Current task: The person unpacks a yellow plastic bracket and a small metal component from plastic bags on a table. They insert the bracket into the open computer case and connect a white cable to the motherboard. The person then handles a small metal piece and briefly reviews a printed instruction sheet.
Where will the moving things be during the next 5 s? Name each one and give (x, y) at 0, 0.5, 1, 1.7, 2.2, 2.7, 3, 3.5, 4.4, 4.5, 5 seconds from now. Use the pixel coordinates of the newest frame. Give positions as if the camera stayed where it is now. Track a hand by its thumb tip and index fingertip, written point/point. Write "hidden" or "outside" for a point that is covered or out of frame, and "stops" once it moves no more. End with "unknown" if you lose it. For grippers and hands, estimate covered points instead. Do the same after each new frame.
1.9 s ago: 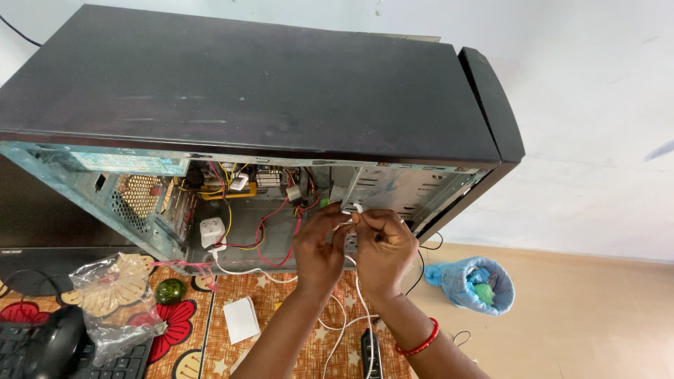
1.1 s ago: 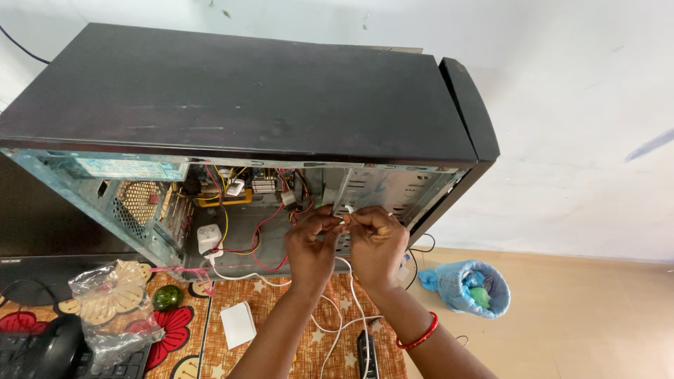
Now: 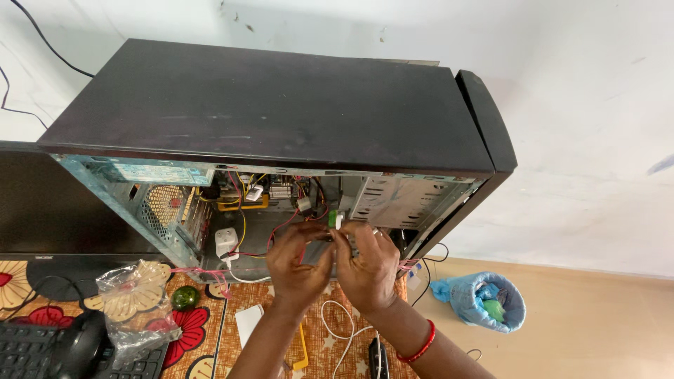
small white plastic clip: (339, 222) (318, 233) (291, 194) (292, 197) (299, 261) stops
left hand: (328, 241)/(323, 233) (318, 253)/(317, 236) (288, 205)/(286, 193) (289, 199)/(287, 190) (283, 215)/(284, 205) (281, 256)/(269, 233) (270, 274)/(248, 244) (277, 321)/(248, 286) outside/(252, 352) outside/(250, 356) outside/(224, 366)
right hand: (339, 234)/(344, 232) (322, 238)/(320, 234) (302, 249)/(301, 241) (301, 233)/(300, 200) (314, 241)/(310, 213) (325, 275)/(330, 245) (349, 292)/(362, 250) (386, 319)/(407, 274) outside/(407, 342) outside/(402, 344) outside/(382, 358)

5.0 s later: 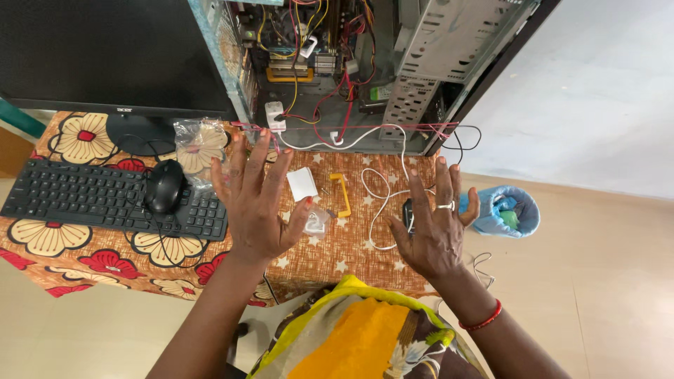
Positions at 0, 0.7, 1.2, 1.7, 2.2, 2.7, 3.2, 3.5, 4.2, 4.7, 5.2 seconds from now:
translucent adhesive pad with metal stud: (317, 220) (317, 220) (317, 220) (317, 220) (317, 220) (317, 220) (317, 220) (317, 220) (307, 222) (315, 206) (318, 199)
left hand: (309, 196)/(288, 152) (300, 218)/(278, 178) (308, 248)/(285, 211) (302, 252)/(281, 217) (289, 241)/(268, 207) (283, 238)/(270, 207) (300, 235)/(294, 213) (298, 236)/(295, 213) (296, 233)/(292, 218) (303, 221)/(298, 202) (315, 210)/(315, 202)
right hand: (390, 217)/(412, 172) (398, 241)/(423, 196) (394, 274)/(416, 231) (377, 271)/(392, 228) (341, 257)/(354, 218) (315, 251)/(329, 215) (306, 240)/(320, 215) (308, 237)/(316, 218) (311, 236)/(314, 225) (329, 206)/(325, 206) (336, 202)/(329, 207)

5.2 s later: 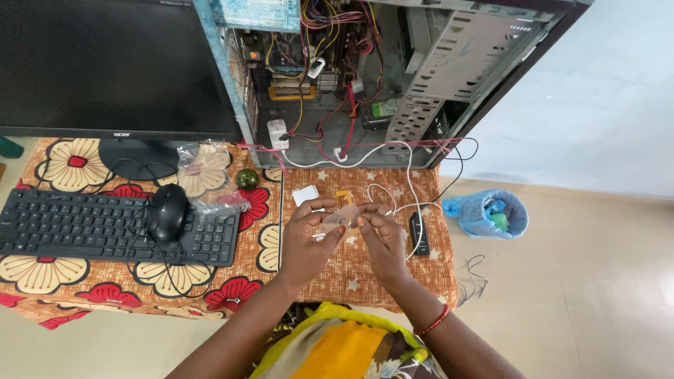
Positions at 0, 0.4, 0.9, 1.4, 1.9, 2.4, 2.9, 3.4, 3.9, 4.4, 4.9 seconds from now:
translucent adhesive pad with metal stud: (342, 218) (360, 225) (382, 243) (398, 267) (404, 290) (370, 280) (358, 263) (354, 254) (347, 251) (336, 256) (328, 246)
left hand: (340, 229)/(340, 221) (361, 243)/(363, 233) (377, 261)/(371, 233) (379, 279)/(382, 278) (385, 325)/(379, 330) (349, 319)/(343, 321) (337, 305)/(329, 303) (333, 300)/(322, 300) (326, 291)/(316, 288) (311, 294)/(307, 289) (301, 283)/(298, 283)
right hand: (360, 220)/(352, 224) (383, 232)/(374, 239) (408, 259)/(413, 259) (411, 304)/(418, 313) (404, 318)/(425, 310) (362, 306)/(387, 292) (351, 282)/(371, 274) (345, 274)/(361, 263) (338, 275)/(353, 266) (322, 284)/(345, 268) (326, 268)/(342, 255)

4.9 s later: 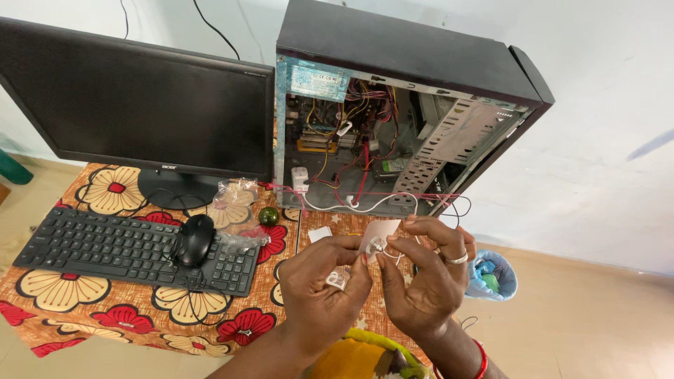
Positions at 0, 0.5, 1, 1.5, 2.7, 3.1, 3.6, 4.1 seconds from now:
translucent adhesive pad with metal stud: (378, 238) (379, 233) (379, 232) (385, 232) (435, 246) (456, 265) (476, 290) (487, 314)
left hand: (363, 259)/(361, 259) (364, 254)/(361, 252) (365, 252)/(364, 252) (371, 251)/(371, 252) (425, 262)/(418, 265) (443, 280)/(439, 281) (457, 299)/(456, 304) (463, 329)/(465, 326)
right hand: (378, 252)/(392, 240) (374, 249)/(390, 236) (381, 248)/(391, 236) (385, 246)/(394, 238) (438, 258)/(441, 252) (456, 275)/(460, 269) (483, 307)/(500, 299) (491, 339)/(503, 327)

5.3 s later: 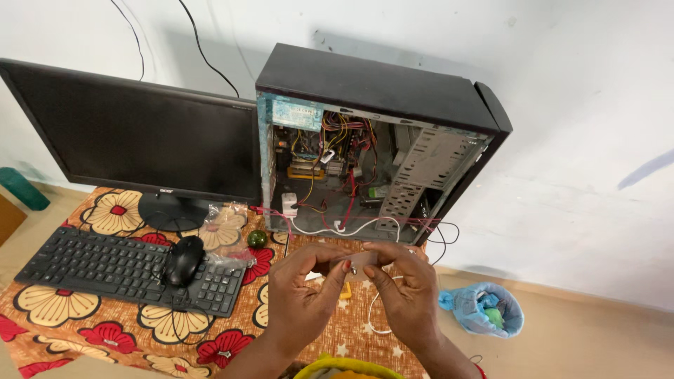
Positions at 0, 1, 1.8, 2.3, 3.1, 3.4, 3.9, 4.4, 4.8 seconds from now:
translucent adhesive pad with metal stud: (356, 263) (335, 176) (333, 164) (335, 153) (340, 161) (342, 154) (336, 150) (333, 153) (329, 152)
left hand: (344, 263)/(343, 256) (304, 188)/(306, 164) (315, 172)/(317, 162) (319, 159)/(319, 154) (318, 163)/(320, 157) (321, 150)/(318, 153) (319, 153)/(319, 153) (317, 164)/(320, 158) (317, 163)/(323, 155)
right hand: (367, 270)/(370, 246) (351, 181)/(351, 171) (347, 170)/(345, 163) (351, 160)/(349, 152) (355, 165)/(353, 160) (356, 157)/(354, 153) (352, 153)/(349, 148) (348, 157)/(346, 151) (342, 153)/(338, 147)

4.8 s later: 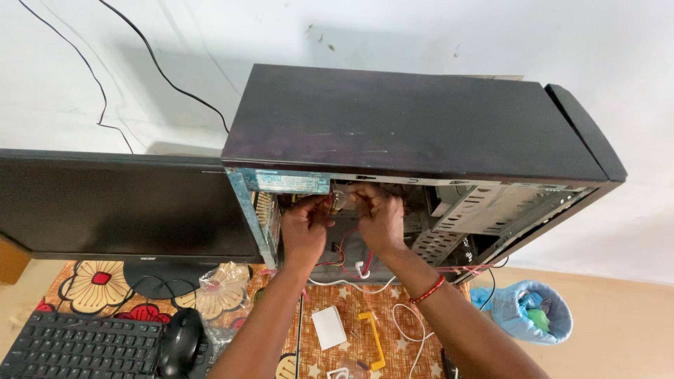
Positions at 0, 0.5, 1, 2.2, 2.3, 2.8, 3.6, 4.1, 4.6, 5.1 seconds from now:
translucent adhesive pad with metal stud: (341, 198) (336, 201) (326, 209) (330, 212) stops
left hand: (325, 212)/(333, 200) (312, 208)/(307, 193) (304, 211)/(306, 200) (309, 233)/(296, 214) (312, 234)/(292, 209) (319, 263)/(301, 238) (302, 322)/(285, 289) (299, 373)/(287, 334) outside outside
right hand: (359, 197)/(353, 189) (344, 200)/(345, 190) (332, 207)/(335, 204) (337, 211)/(340, 210) (341, 213)/(342, 209) (357, 234)/(367, 223) (398, 357)/(427, 308) outside/(434, 349) outside outside

